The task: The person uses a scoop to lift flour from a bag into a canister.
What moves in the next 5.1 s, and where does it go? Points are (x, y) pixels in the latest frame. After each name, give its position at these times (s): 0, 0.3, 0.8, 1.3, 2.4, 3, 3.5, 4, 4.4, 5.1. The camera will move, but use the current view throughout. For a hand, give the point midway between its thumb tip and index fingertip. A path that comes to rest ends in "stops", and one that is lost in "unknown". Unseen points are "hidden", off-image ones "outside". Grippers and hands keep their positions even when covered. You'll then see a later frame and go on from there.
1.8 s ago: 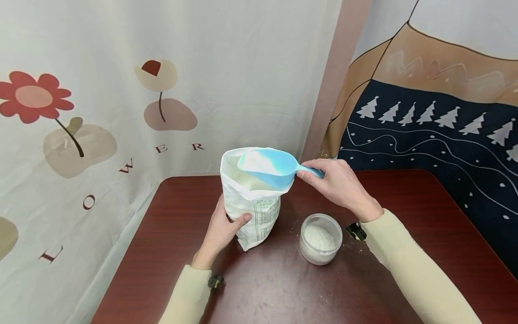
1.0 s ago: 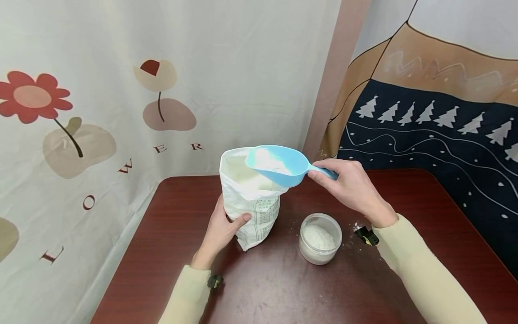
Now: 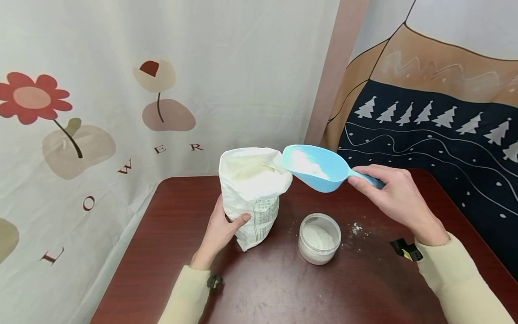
light blue plastic scoop: (325, 169) (339, 177) (352, 193) (356, 203) (353, 224) (351, 222) (348, 223) (345, 223) (341, 222) (335, 218)
right hand: (345, 177) (360, 185) (373, 199) (378, 209) (368, 225) (364, 223) (361, 221) (354, 218) (354, 217) (355, 211)

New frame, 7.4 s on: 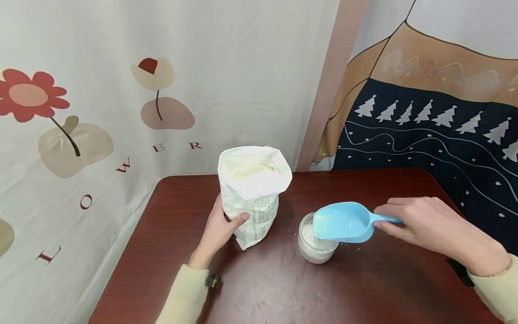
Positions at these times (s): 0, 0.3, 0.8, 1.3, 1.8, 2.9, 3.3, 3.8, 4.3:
light blue plastic scoop: (351, 222) (351, 222) (352, 216) (348, 205) (325, 177) (275, 169) (272, 172) (271, 179) (265, 184)
right hand: (368, 226) (371, 223) (373, 218) (369, 210) (349, 185) (291, 166) (289, 163) (280, 160) (266, 166)

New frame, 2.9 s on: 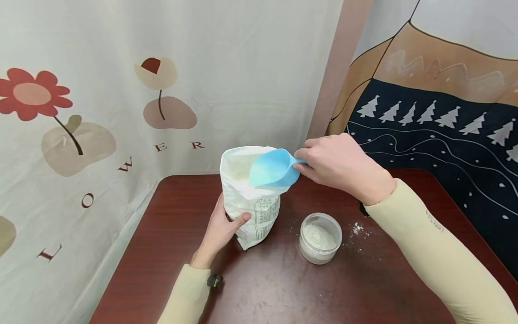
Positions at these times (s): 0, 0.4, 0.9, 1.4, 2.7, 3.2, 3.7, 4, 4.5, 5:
light blue plastic scoop: (277, 169) (274, 172) (274, 179) (267, 184) (259, 175) (260, 176) (262, 175) (263, 174) (266, 173) (271, 173)
right hand: (293, 166) (291, 163) (282, 160) (268, 166) (270, 176) (268, 178) (271, 179) (272, 178) (277, 176) (285, 176)

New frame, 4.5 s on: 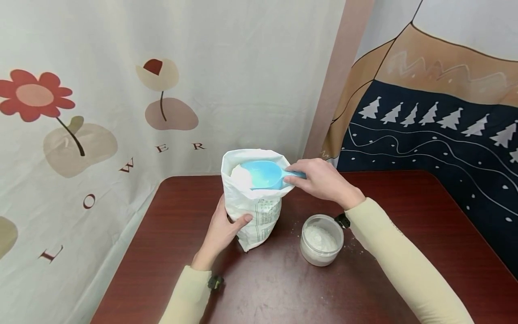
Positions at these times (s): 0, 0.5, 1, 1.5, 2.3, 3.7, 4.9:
light blue plastic scoop: (267, 175) (272, 174) (275, 172) (275, 170) (280, 163) (318, 172) (345, 189)
right hand: (279, 177) (286, 177) (290, 176) (290, 174) (297, 169) (337, 178) (365, 197)

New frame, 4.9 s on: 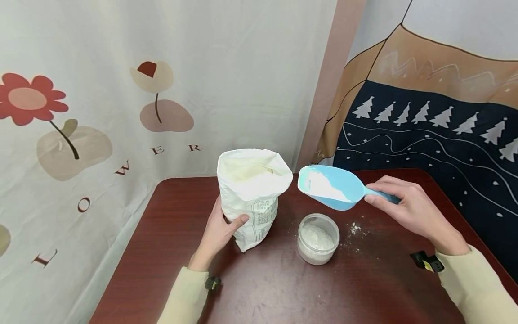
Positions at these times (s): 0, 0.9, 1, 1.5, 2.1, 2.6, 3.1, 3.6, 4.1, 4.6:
light blue plastic scoop: (340, 188) (355, 209) (357, 211) (359, 219) (359, 224) (356, 225) (355, 223) (353, 223) stops
right hand: (360, 196) (375, 216) (376, 218) (379, 224) (377, 230) (374, 230) (371, 227) (368, 225) stops

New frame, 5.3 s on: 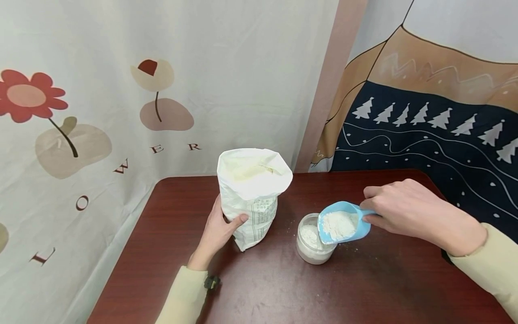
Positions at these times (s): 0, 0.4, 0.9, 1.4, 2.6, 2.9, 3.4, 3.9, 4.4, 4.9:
right hand: (360, 221) (357, 217) (351, 216) (354, 215) (358, 220) (366, 226) (368, 228) (372, 229) (371, 232) (370, 233)

